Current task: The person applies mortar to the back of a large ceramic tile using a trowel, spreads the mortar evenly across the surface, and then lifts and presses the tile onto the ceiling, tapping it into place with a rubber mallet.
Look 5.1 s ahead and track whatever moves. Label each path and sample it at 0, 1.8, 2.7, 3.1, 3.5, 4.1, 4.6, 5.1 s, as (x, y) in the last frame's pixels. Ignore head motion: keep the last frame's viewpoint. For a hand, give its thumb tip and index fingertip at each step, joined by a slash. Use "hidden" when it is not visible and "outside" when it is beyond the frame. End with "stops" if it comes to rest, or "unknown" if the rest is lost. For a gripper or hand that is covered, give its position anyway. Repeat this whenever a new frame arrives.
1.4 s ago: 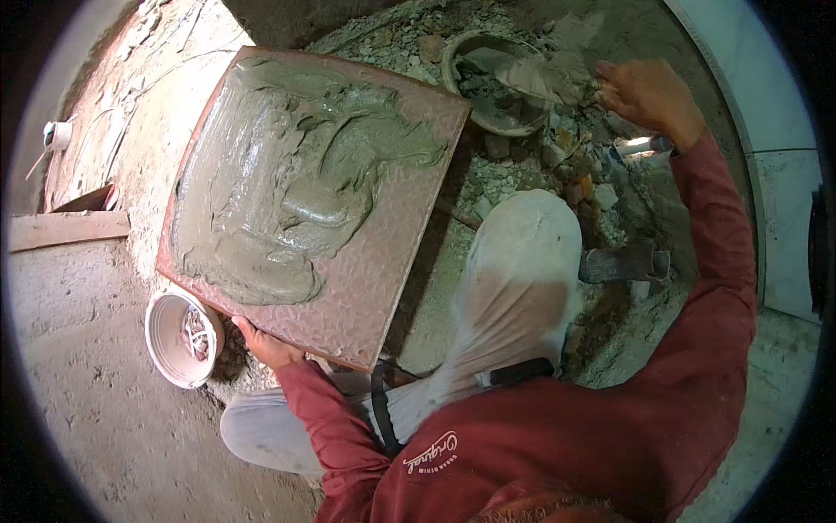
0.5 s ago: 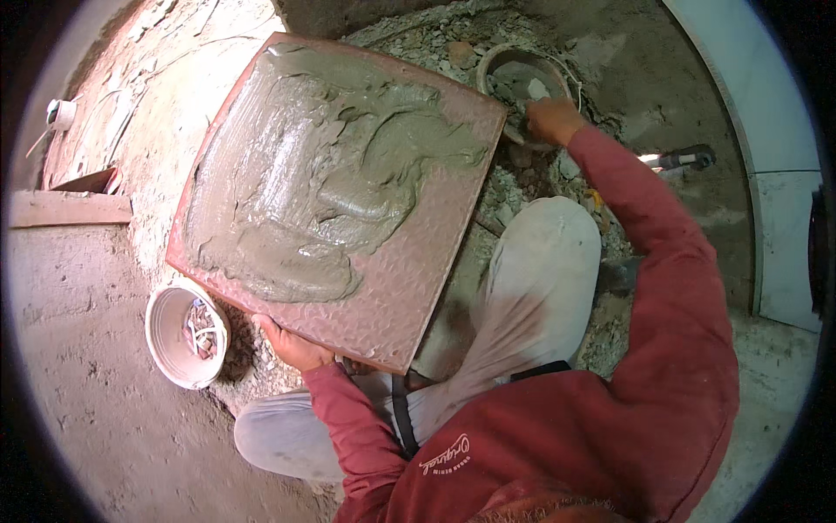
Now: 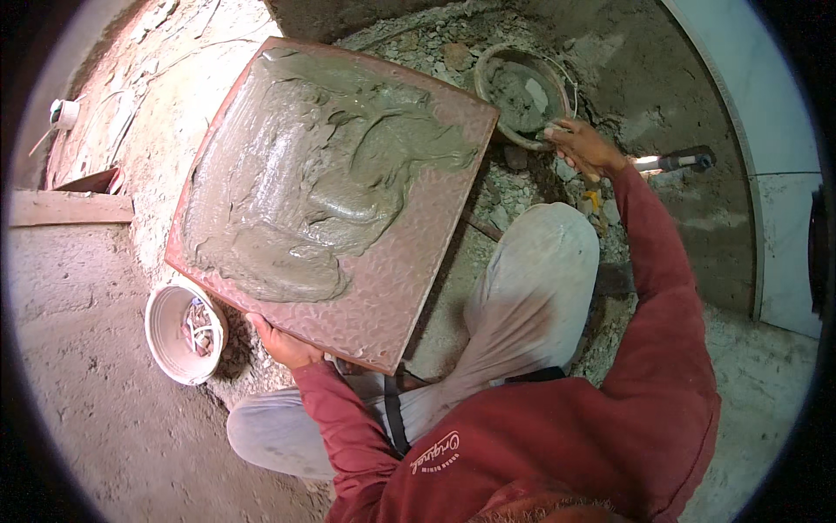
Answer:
large square ceramic tile: (329, 192) (325, 193) (320, 214) (320, 213) (319, 220) (306, 221) (313, 219) (325, 219)
wooden-handled mortar trowel: (536, 123) (445, 158) (454, 218) (477, 180) (428, 281) (371, 245) (405, 270) (435, 268)
right hand: (548, 135)/(547, 134) (499, 172)/(487, 147) (515, 228)/(505, 209) (528, 200)/(524, 174) (459, 288)/(482, 283) (417, 214)/(406, 212) (426, 250)/(442, 225) (471, 259)/(484, 244)

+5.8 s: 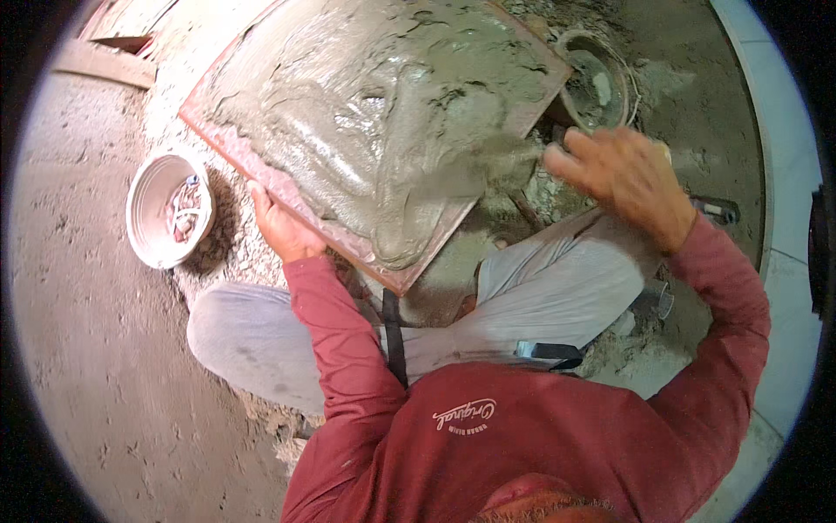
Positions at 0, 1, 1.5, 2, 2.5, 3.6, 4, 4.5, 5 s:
large square ceramic tile: (374, 107) (376, 93) (377, 93) (371, 93) (359, 91) (352, 93) (354, 91) (354, 89) (347, 91)
wooden-handled mortar trowel: (512, 160) (599, 103) (550, 138) (558, 76) (424, 4) outside (289, 64) (333, 23) (211, 61)
left hand: (251, 187)/(268, 158) (250, 190)/(270, 165) (247, 191)/(268, 165) (257, 196)/(275, 172) (261, 193)/(279, 171) (269, 190)/(285, 166) stops
right hand: (581, 167)/(568, 154) (628, 123)/(629, 102) (599, 153)/(601, 139) (588, 89)/(594, 87) outside/(450, 13) outside/(380, 15) (323, 77)/(345, 59) (365, 21)/(373, 9) (288, 67)/(275, 48)

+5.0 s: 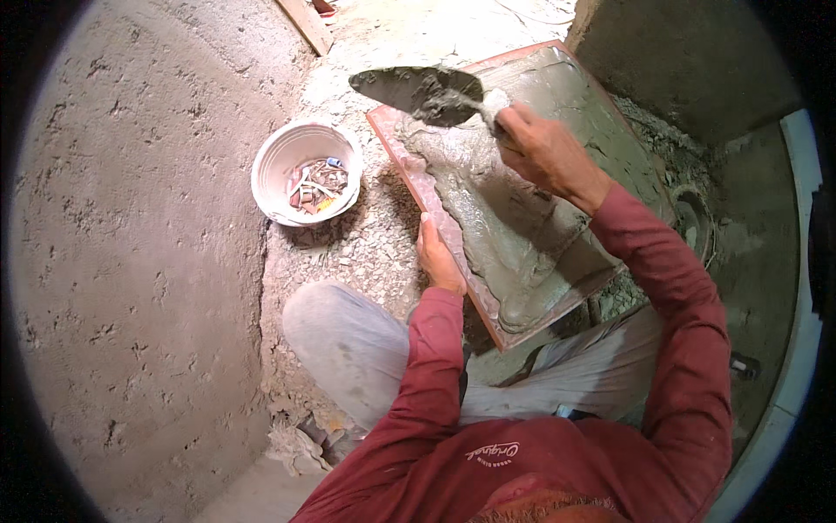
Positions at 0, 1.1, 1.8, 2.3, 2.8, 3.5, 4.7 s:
wooden-handled mortar trowel: (449, 98) (720, 218) (683, 252) (682, 171) (631, 126) (595, 223) (451, 138)
right hand: (506, 147)/(507, 127) (730, 254)/(738, 236) (694, 265)/(697, 259) (691, 219)/(701, 200) (649, 146)/(650, 151) (639, 240)/(638, 219) (475, 149)/(489, 136)

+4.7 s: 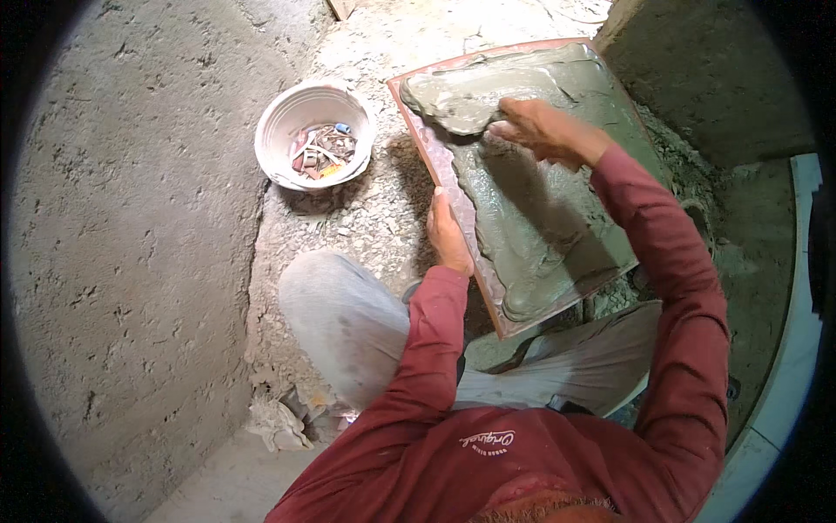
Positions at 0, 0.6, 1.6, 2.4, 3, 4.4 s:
wooden-handled mortar trowel: (470, 115) (531, 178) (644, 144) (677, 122) (687, 226) (666, 162)
left hand: (435, 192)/(458, 182) (405, 199)/(445, 175) (413, 191)/(443, 170) (408, 189)/(430, 172) (422, 188)/(437, 174) (423, 187)/(443, 173)
right hand: (495, 128)/(509, 118) (564, 171)/(583, 170) (670, 187)/(678, 166) (679, 183)/(692, 175) (693, 246)/(699, 243) (664, 210)/(675, 199)

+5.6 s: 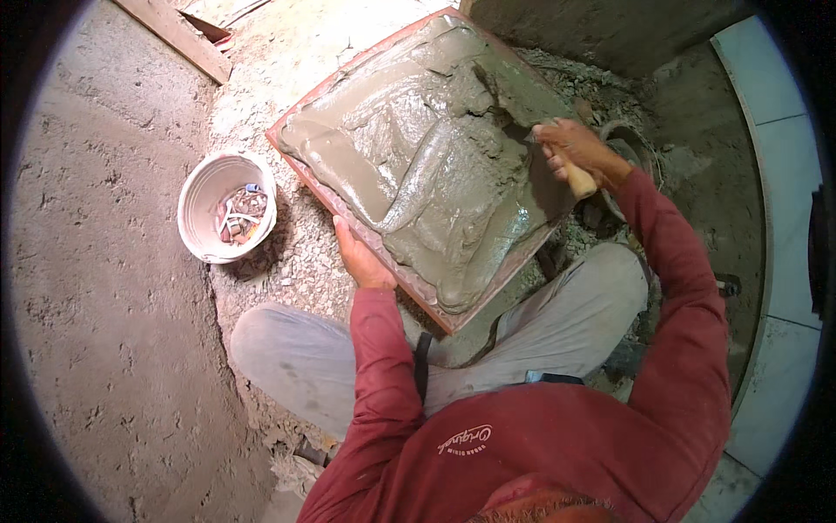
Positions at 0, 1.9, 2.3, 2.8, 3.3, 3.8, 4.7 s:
large square ceramic tile: (431, 157) (429, 160) (431, 157) (436, 159) (439, 160) (446, 159) (445, 167)
wooden-handled mortar trowel: (517, 120) (457, 169) (491, 113) (531, 191) (533, 202) (595, 141) (562, 227)
left hand: (335, 220)/(354, 196) (333, 220)/(351, 196) (332, 220)/(350, 198) (331, 220)/(349, 198) (329, 219)/(347, 197) (330, 218)/(347, 198) (323, 222)/(339, 206)
right hand: (538, 130)/(548, 138) (507, 184)/(503, 160) (521, 132)/(527, 132) (572, 196)/(564, 181) (579, 212)/(567, 189) (625, 182)/(625, 157) (583, 269)/(591, 252)

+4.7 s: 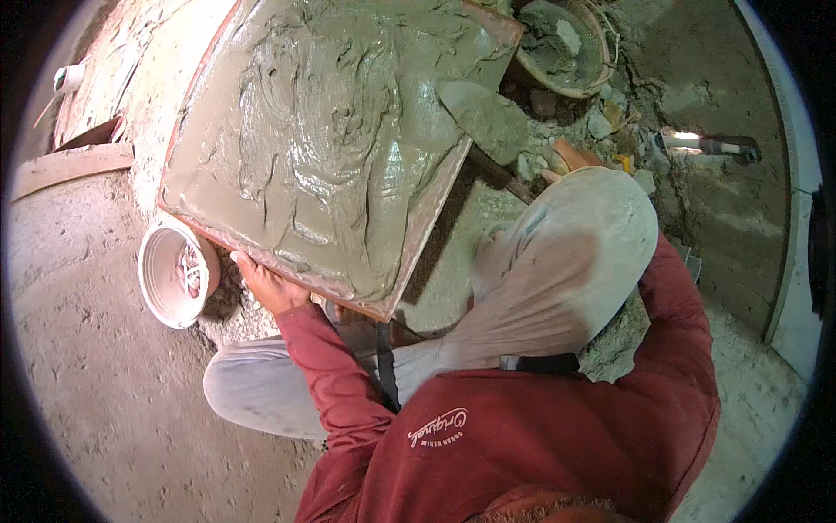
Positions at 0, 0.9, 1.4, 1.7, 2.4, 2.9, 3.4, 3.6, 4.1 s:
large square ceramic tile: (333, 131) (336, 143) (333, 141) (330, 143) (325, 153) (316, 160) (322, 123) stops
wooden-handled mortar trowel: (504, 133) (431, 207) (488, 216) (581, 143) (553, 139) (461, 228) (466, 69) (540, 30) (561, 37)
right hand: (548, 176)/(554, 151) (463, 206)/(458, 188) (512, 198)/(500, 188) (593, 173)/(587, 153) (603, 141)/(592, 109) (528, 214)/(515, 178) (540, 77)/(529, 62) (592, 61)/(590, 39) (602, 69)/(608, 49)

